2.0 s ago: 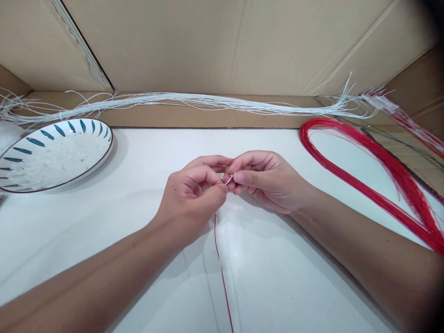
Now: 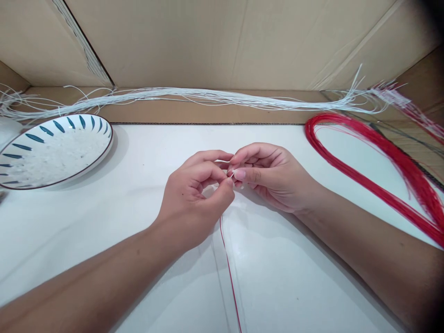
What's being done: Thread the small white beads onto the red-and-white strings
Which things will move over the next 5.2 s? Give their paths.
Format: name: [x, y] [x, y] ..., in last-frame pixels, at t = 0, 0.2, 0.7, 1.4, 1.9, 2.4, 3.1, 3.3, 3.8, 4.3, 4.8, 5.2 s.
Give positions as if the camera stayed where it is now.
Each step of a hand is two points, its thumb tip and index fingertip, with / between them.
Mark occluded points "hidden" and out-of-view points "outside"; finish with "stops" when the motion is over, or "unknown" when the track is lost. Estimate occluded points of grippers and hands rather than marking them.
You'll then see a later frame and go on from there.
red-and-white string pair: [224, 243] [226, 244] [225, 243] [224, 243] [224, 244] [236, 243] [238, 244] [245, 247] [244, 245] [238, 243] [224, 238] [219, 233]
left hand: [232, 179]/[234, 195] [232, 179]/[236, 193] [233, 180]/[237, 192] [232, 179]/[235, 193] [231, 180]/[236, 193] [241, 175]/[241, 187] [240, 166]/[235, 176] [242, 175]/[239, 174] [242, 186]/[241, 194] [239, 172]/[238, 185] [227, 177]/[226, 188] [228, 179]/[227, 193]
right hand: [233, 175]/[237, 165] [233, 176]/[235, 165] [235, 174]/[238, 164] [233, 174]/[237, 165] [232, 175]/[236, 166] [235, 170]/[236, 152] [234, 170]/[236, 176] [236, 163]/[235, 174] [241, 155]/[240, 166] [236, 164]/[235, 169] [243, 191]/[239, 190] [232, 180]/[235, 171]

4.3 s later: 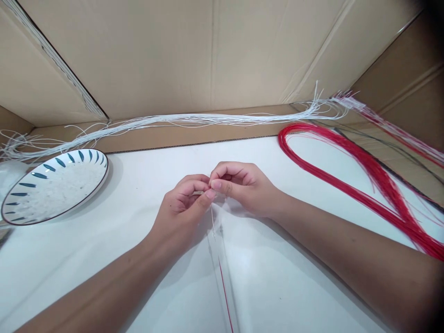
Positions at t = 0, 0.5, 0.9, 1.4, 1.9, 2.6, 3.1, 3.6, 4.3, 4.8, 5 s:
red-and-white string pair: [218, 252] [208, 248] [202, 245] [202, 248] [203, 250] [203, 249] [209, 250] [210, 251] [215, 248] [218, 250] [219, 250]
left hand: [216, 188]/[217, 200] [208, 193]/[207, 203] [209, 195]/[207, 208] [208, 201]/[206, 215] [210, 200]/[207, 215] [209, 199]/[206, 215] [213, 197]/[213, 212] [213, 197]/[213, 212] [217, 194]/[222, 203] stops
right hand: [209, 184]/[213, 186] [227, 203]/[225, 202] [210, 196]/[215, 188] [211, 190]/[210, 189] [211, 193]/[212, 190] [209, 194]/[211, 191] [210, 194]/[210, 193] [211, 193]/[214, 187] [212, 190]/[213, 178] [212, 185]/[216, 184] [210, 185]/[217, 192]

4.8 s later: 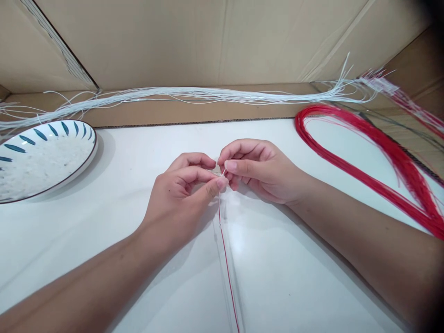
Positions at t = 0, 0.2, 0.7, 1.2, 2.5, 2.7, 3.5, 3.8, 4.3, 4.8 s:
small white bead: hidden hidden hidden hidden [225, 161] [227, 158] [224, 164] [222, 167] [219, 169] [218, 173]
left hand: [226, 177]/[228, 188] [225, 180]/[229, 191] [219, 189]/[233, 176] [211, 174]/[212, 181] [226, 181]/[222, 195] [226, 180]/[225, 194] [224, 180]/[223, 194] [221, 182]/[218, 196] stops
right hand: [221, 166]/[225, 167] [219, 167]/[224, 176] [221, 161]/[229, 170] [226, 161]/[222, 162] [222, 158]/[228, 164] [222, 154]/[228, 166] [220, 161]/[225, 167] [217, 167]/[224, 171] [215, 169]/[224, 172] [215, 174]/[221, 176]

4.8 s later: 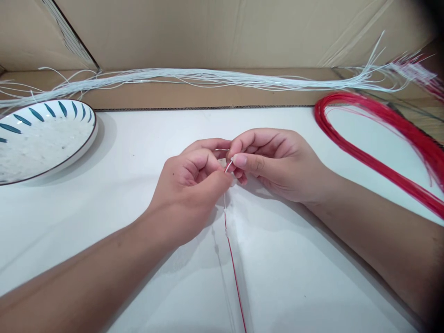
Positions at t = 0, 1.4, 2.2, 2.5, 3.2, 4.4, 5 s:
red-and-white string pair: [228, 235] [234, 236] [235, 236] [236, 237] [235, 236] [236, 237] [239, 237]
left hand: [231, 170]/[231, 190] [233, 174]/[234, 191] [238, 172]/[233, 188] [236, 169]/[236, 187] [238, 178]/[241, 194] [235, 175]/[241, 191] [234, 173]/[250, 189]
right hand: [230, 159]/[235, 163] [229, 159]/[233, 165] [232, 158]/[235, 162] [234, 156]/[239, 163] [232, 162]/[236, 170] stops

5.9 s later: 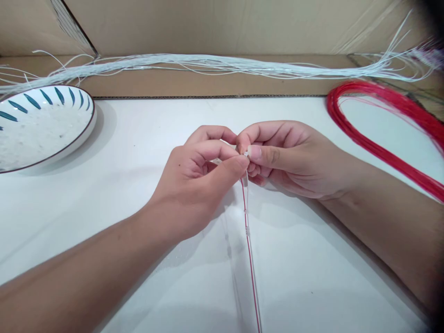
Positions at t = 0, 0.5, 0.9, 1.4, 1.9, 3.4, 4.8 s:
red-and-white string pair: [248, 233] [249, 231] [247, 233] [246, 230] [249, 230] [253, 242] [245, 240]
small white bead: [246, 154] [247, 141] [245, 147] [245, 148] [245, 151] hidden hidden
left hand: [249, 158]/[253, 180] [254, 156]/[261, 174] [252, 161]/[262, 182] [252, 162]/[253, 183] [248, 162]/[250, 177] [248, 153]/[247, 164] [239, 154]/[234, 171]
right hand: [244, 151]/[246, 161] [246, 136]/[249, 152] [245, 144]/[242, 156] [243, 151]/[240, 155] [247, 138]/[242, 149] [243, 140]/[242, 150] [238, 167]/[239, 165]

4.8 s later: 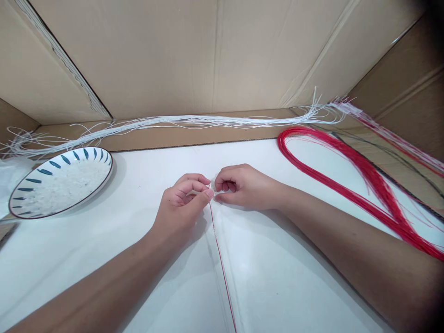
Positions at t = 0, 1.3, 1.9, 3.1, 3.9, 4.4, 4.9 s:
left hand: [213, 190]/[211, 202] [221, 194]/[216, 208] stops
right hand: [219, 196]/[220, 195] [216, 183]/[215, 184] [213, 188]/[214, 188] [211, 191]/[214, 186] [212, 190]/[214, 187] stops

